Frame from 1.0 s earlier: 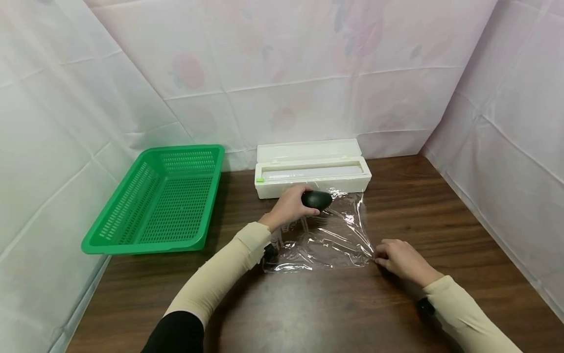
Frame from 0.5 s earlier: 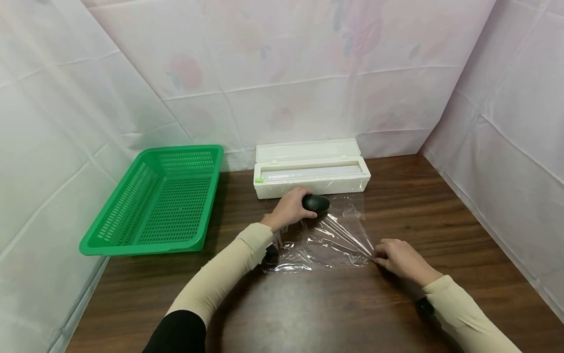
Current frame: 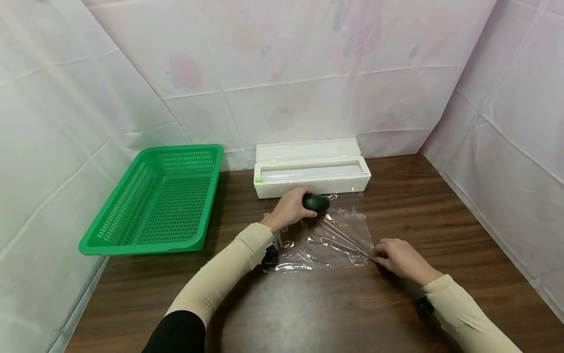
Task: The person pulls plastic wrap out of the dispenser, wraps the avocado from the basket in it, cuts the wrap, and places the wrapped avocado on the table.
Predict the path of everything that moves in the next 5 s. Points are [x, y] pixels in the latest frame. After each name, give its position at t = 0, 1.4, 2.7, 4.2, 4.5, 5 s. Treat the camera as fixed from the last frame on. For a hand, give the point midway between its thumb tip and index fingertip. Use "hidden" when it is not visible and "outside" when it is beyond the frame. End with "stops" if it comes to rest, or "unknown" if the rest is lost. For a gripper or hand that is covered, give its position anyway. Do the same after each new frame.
left hand: [307, 203] [306, 203] [290, 218] [262, 268] stops
right hand: [368, 261] [370, 249] stops

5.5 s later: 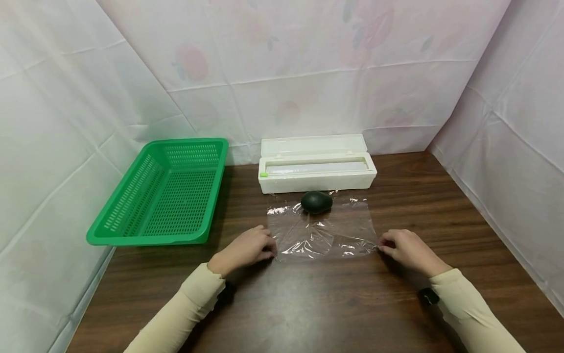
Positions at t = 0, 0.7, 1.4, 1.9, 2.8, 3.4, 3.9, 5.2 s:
clear plastic wrap sheet: [322, 227] [321, 221] [321, 218] [321, 214] [321, 206] [320, 204] stops
left hand: [265, 256] [261, 240] [257, 234] [258, 230] [258, 215] [258, 209] [258, 202] [257, 191]
right hand: [374, 249] [376, 244] [376, 235] [377, 224] [377, 207] [374, 198] [372, 195] [366, 181]

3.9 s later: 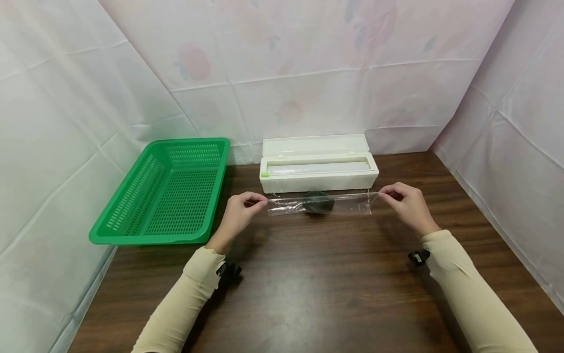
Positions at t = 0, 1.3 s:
right hand: [374, 195] [368, 181]

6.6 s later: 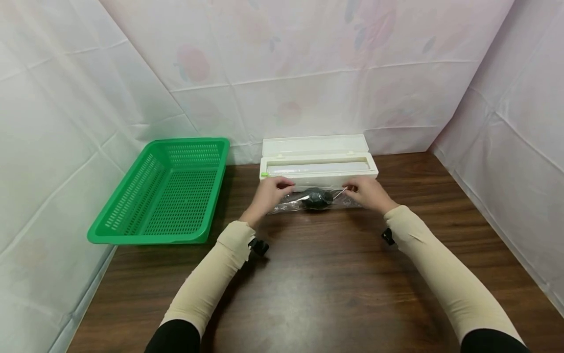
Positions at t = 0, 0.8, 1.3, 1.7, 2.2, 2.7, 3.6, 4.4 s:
left hand: [287, 186] [307, 193] [305, 194] [306, 194] [304, 194] [303, 192] [298, 191] [278, 174]
right hand: [336, 190] [311, 196] [311, 196] [310, 196] [310, 196] [310, 194] [311, 195] [311, 188]

